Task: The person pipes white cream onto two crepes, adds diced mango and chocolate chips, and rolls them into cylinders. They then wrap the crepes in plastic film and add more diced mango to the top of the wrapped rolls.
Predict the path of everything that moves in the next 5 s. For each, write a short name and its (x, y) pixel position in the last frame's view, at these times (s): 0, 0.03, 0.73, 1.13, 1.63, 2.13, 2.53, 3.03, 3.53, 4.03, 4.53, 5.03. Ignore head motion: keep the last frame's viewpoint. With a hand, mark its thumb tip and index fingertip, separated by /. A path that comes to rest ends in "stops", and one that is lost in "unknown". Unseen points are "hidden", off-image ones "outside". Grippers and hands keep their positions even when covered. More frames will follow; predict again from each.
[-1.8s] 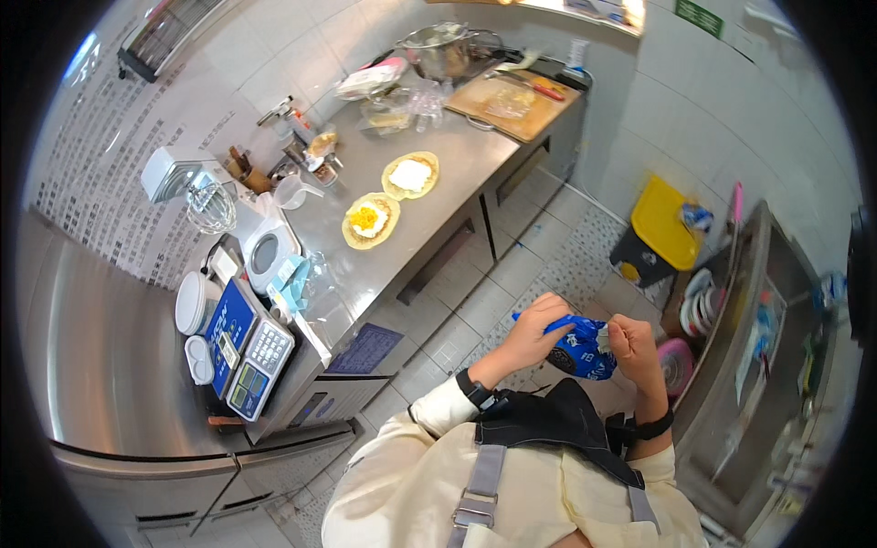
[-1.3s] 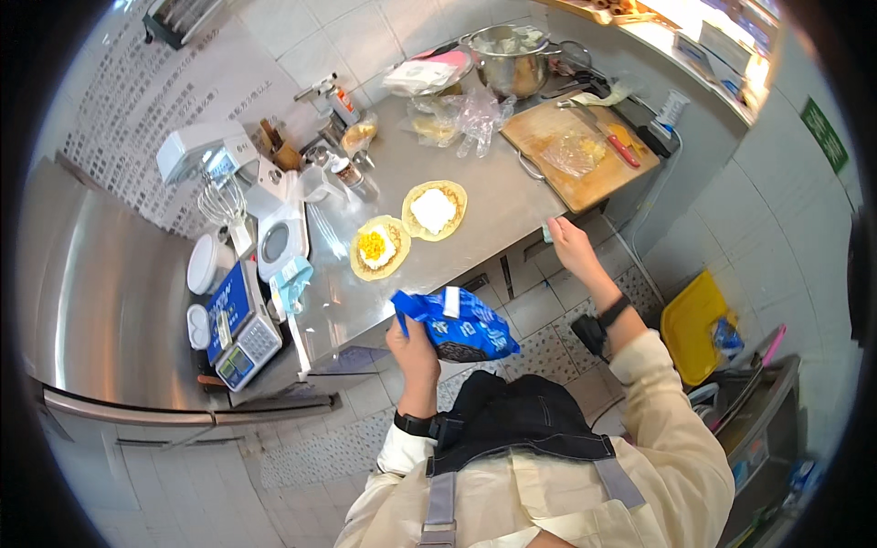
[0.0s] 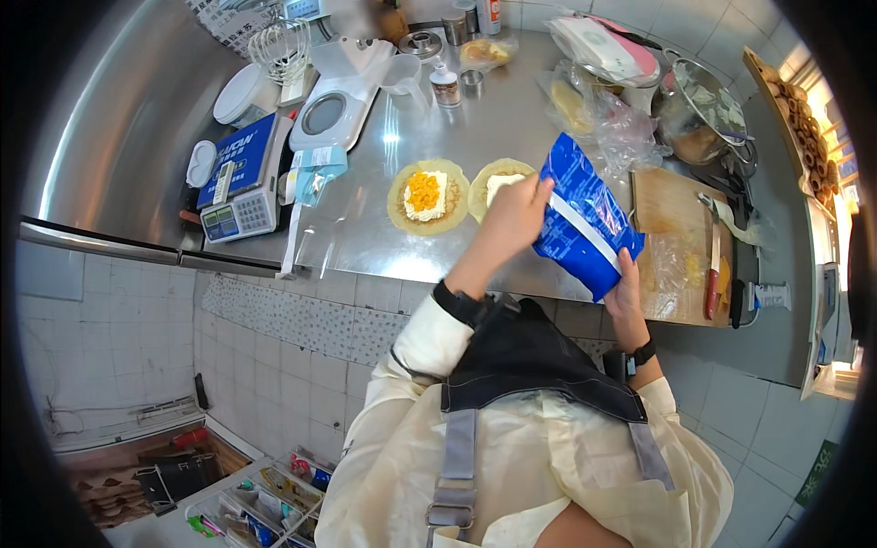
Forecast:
blue bag of chocolate chips: (585, 219) (583, 213) (566, 191) (567, 189) (571, 200) (568, 200) (567, 197) (568, 200) (570, 198) (572, 196) (588, 201) (605, 201)
left hand: (549, 182)/(541, 193) (546, 175)/(536, 184) (428, 264)/(441, 261) (426, 267)/(439, 263) (426, 271)/(439, 268) (430, 271)/(443, 267) (432, 268)/(445, 266) (431, 268)/(444, 266) (428, 266)/(440, 263) (501, 222)/(495, 194) unknown
right hand: (622, 247)/(611, 229) (621, 245)/(613, 226) (592, 219)/(620, 211) (592, 216)/(619, 209) (597, 227)/(624, 219) (594, 227)/(620, 219) (593, 224)/(619, 216) (596, 226)/(622, 218) (598, 223)/(623, 214) (604, 222)/(618, 215) (623, 231)/(607, 222) (629, 230)/(601, 218)

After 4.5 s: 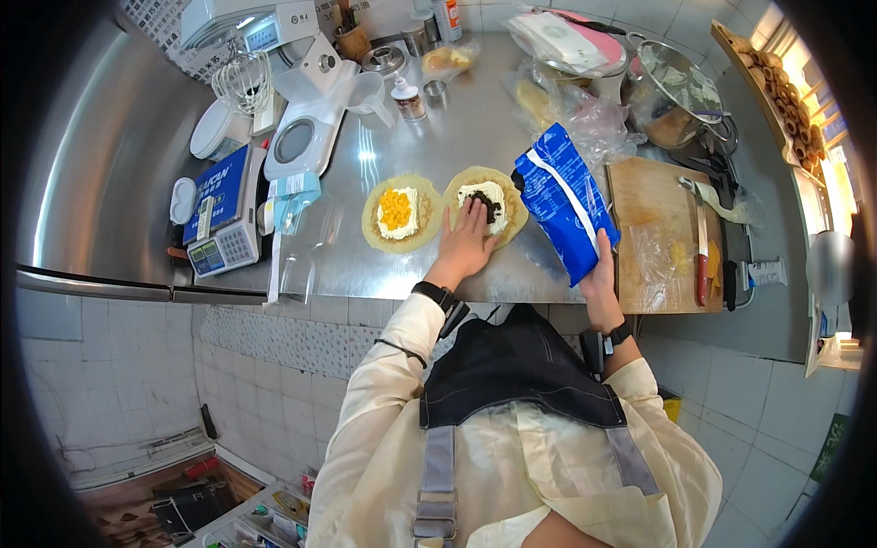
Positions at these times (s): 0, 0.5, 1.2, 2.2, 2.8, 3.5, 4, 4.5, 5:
blue bag of chocolate chips: (565, 201) (583, 200) (653, 153) (678, 152) stops
right hand: (602, 229)/(586, 220) (608, 228)/(578, 218) (642, 196)/(621, 188) (640, 154)/(643, 139) (556, 209)/(542, 203) (568, 184)/(563, 143) (581, 127)/(587, 116) (448, 249)/(445, 242) (384, 331)/(380, 329)

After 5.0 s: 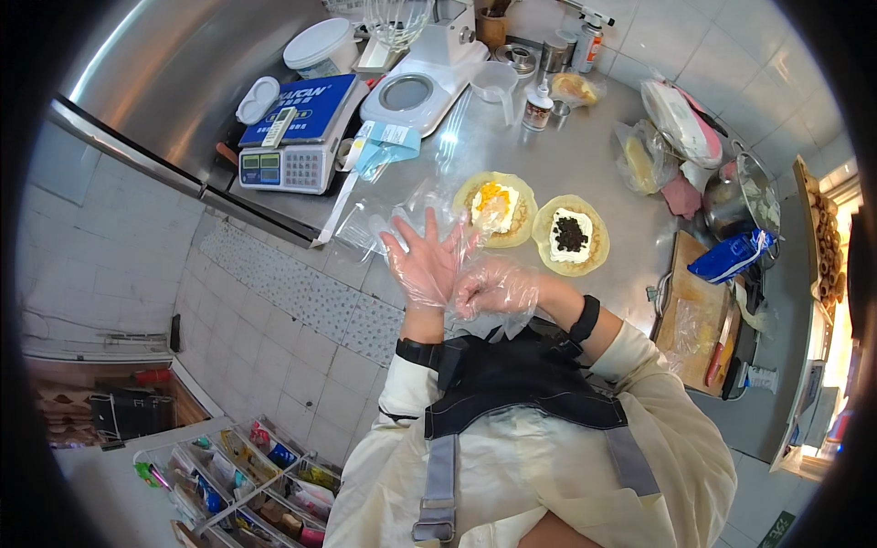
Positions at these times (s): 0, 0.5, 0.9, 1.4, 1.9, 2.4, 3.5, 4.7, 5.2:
left hand: (379, 235)/(401, 208) (451, 233)/(448, 232) (459, 252)/(455, 251) (455, 252)/(456, 249) (456, 253)/(456, 249) (461, 253)/(462, 250) (496, 262)/(497, 230) (517, 235)/(509, 233) (513, 243)/(509, 220)
right hand: (467, 314)/(462, 311) (518, 147)/(516, 151) (500, 182)/(505, 181) (503, 185)/(510, 194) (493, 180)/(497, 183) (530, 249)/(528, 243) (505, 225)/(511, 222) (515, 202)/(514, 204) (531, 201)/(522, 193)

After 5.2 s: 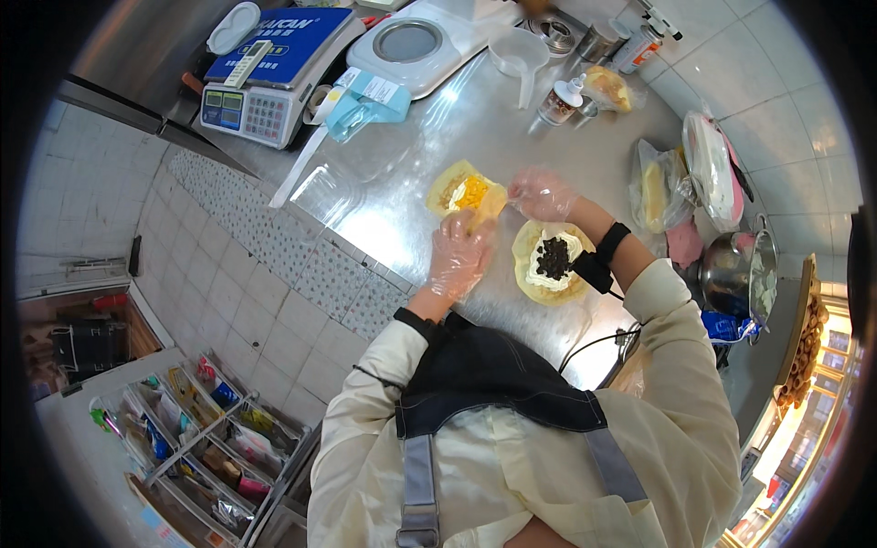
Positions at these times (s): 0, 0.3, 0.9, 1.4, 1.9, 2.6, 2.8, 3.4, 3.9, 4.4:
crepe with cream and diced mango: (467, 195) (466, 193) (468, 190) (466, 182) (463, 185) (463, 176) (462, 183) (448, 185) (434, 198) (341, 199)
clear plastic clamshell box: (348, 174) (348, 174) (348, 174) (348, 174) (348, 174) (348, 174) (348, 174) (348, 174) (348, 174) (366, 186)
left hand: (488, 248)/(490, 222) (487, 248)/(491, 221) (481, 221)/(478, 196) (460, 201)/(457, 181) (458, 219)/(446, 174) (470, 191)/(458, 158) (466, 187)/(459, 157) (442, 170)/(452, 169) (419, 166)/(435, 174) (293, 195)/(290, 199)
right hand: (520, 203)/(513, 191) (506, 210)/(492, 188) (490, 178)/(495, 170) (484, 178)/(486, 167) (472, 184)/(468, 165) (475, 134)/(475, 162) (495, 139)/(489, 154) (461, 175)/(457, 178) (456, 184)/(449, 181) (361, 183)/(346, 185)

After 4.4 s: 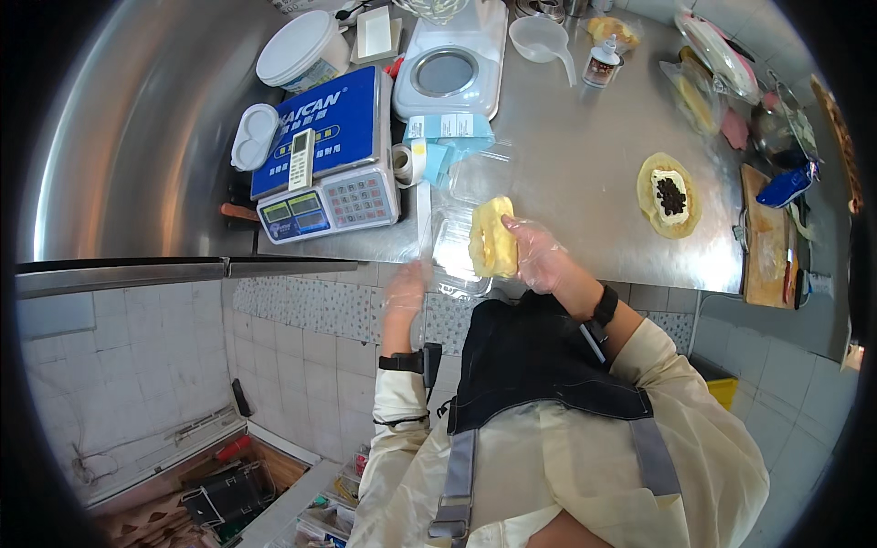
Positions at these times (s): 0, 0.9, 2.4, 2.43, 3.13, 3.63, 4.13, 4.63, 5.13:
crepe with cream and diced mango: (495, 238) (516, 215) (515, 202) (515, 202) (517, 212) stops
clear plastic clamshell box: (471, 222) (536, 193) (538, 178) stops
left hand: (415, 264)/(410, 270) (488, 228)/(495, 233) (530, 257)/(526, 215) (529, 256)/(526, 214) (503, 258)/(500, 244) (563, 327)/(553, 317) (585, 312)/(579, 303) (590, 308)/(584, 299) (637, 263)/(634, 254)
right hand: (505, 215)/(486, 225) (526, 190)/(513, 201) (560, 191)/(537, 188) (563, 191)/(539, 188) (681, 141)/(677, 133) (646, 158)/(645, 154) (648, 146)/(645, 162) (660, 158)/(654, 167) (675, 233)/(672, 228)

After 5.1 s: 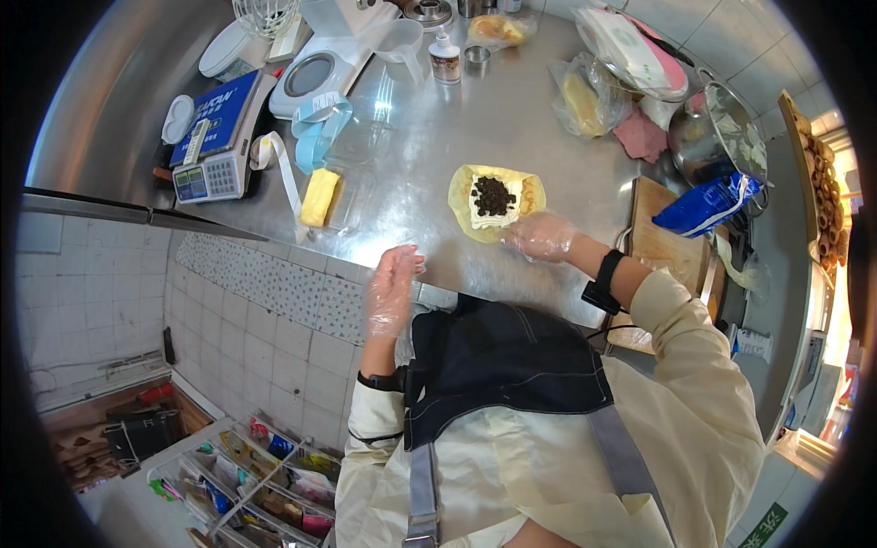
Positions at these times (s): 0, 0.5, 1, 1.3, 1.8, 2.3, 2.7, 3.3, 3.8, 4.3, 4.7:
crepe with cream and chocolate chips: (496, 201) (493, 196) (495, 197) (495, 198) (483, 198) (484, 200) (478, 197) (478, 201) (476, 197) stops
left hand: (409, 258)/(415, 250) (477, 261)/(490, 238) (502, 248)/(499, 238) (534, 235)/(526, 235) (501, 220)/(494, 227) (512, 253)/(527, 231) (504, 237)/(508, 220) (489, 254)/(471, 239) (503, 238)/(484, 215) (488, 219)/(478, 199) (471, 218)/(456, 208)
right hand: (519, 243)/(518, 238) (518, 218)/(521, 214) (534, 166)/(541, 164) (526, 182)/(532, 178) (499, 174)/(498, 168) (525, 191)/(512, 176) (509, 185)/(495, 166) (510, 196)/(485, 188) (508, 193)/(489, 181) (490, 182)/(475, 165) (484, 185)/(467, 167)

